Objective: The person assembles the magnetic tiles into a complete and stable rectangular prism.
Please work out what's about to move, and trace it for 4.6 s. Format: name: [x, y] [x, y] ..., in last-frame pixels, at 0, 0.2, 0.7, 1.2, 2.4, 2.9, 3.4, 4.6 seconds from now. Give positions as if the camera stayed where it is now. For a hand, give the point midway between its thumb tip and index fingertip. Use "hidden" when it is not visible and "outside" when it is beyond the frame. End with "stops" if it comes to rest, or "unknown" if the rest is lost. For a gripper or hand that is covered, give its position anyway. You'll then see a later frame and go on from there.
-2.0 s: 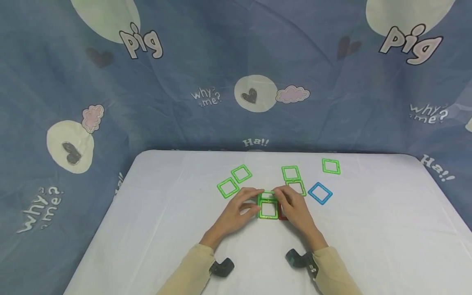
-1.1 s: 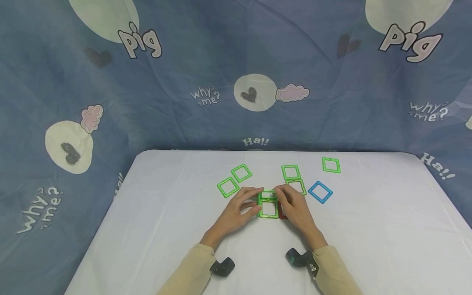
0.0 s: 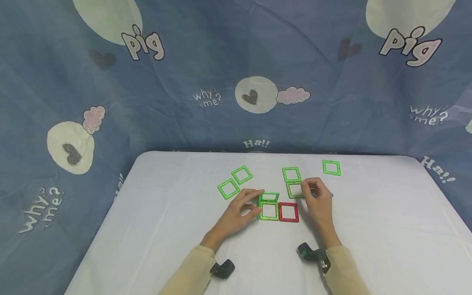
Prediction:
right hand: [295, 182] [300, 181] [313, 181] [312, 183] [305, 191] [309, 187] [314, 184] [318, 183]

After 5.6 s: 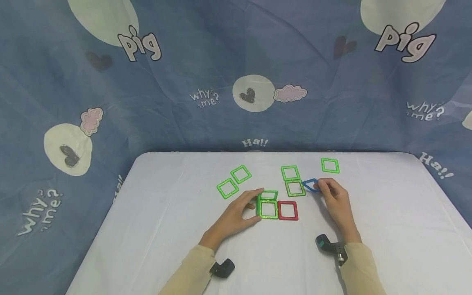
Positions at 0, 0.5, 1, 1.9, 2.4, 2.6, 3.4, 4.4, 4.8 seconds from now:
blue square magnetic tile: [312, 185] [310, 186] [307, 186] [298, 189] [294, 190] [293, 191] [291, 194] stops
right hand: [309, 182] [306, 183] [306, 183] [299, 188] [294, 189] [293, 190] [290, 193] stops

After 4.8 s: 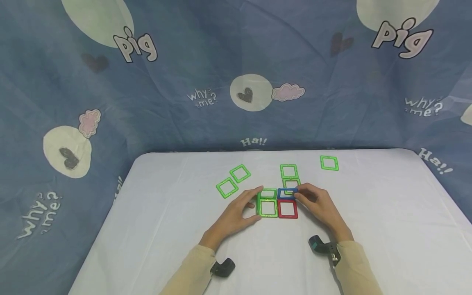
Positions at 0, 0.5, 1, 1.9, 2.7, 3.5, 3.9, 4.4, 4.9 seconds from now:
green square magnetic tile: [293, 186] [293, 186] [297, 185] [309, 189] [309, 189] [311, 193] stops
green square magnetic tile: [289, 171] [289, 171] [290, 172] [297, 177] stops
right hand: [287, 193] [286, 193] [292, 189] [295, 185] [296, 183] [297, 183] [299, 183] stops

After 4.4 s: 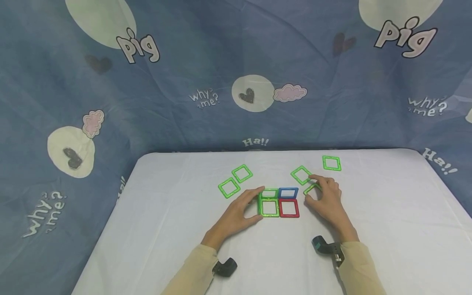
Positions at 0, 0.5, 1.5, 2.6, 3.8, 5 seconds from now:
green square magnetic tile: [315, 193] [317, 193] [312, 197] [311, 194] [308, 200] [304, 203]

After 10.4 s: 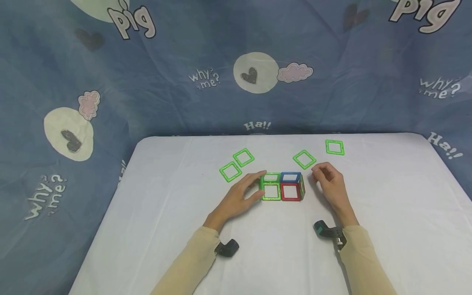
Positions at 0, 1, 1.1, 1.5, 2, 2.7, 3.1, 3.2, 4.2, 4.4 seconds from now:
right hand: [305, 169] [320, 164] [320, 164] [322, 163] [330, 154] [332, 146] stops

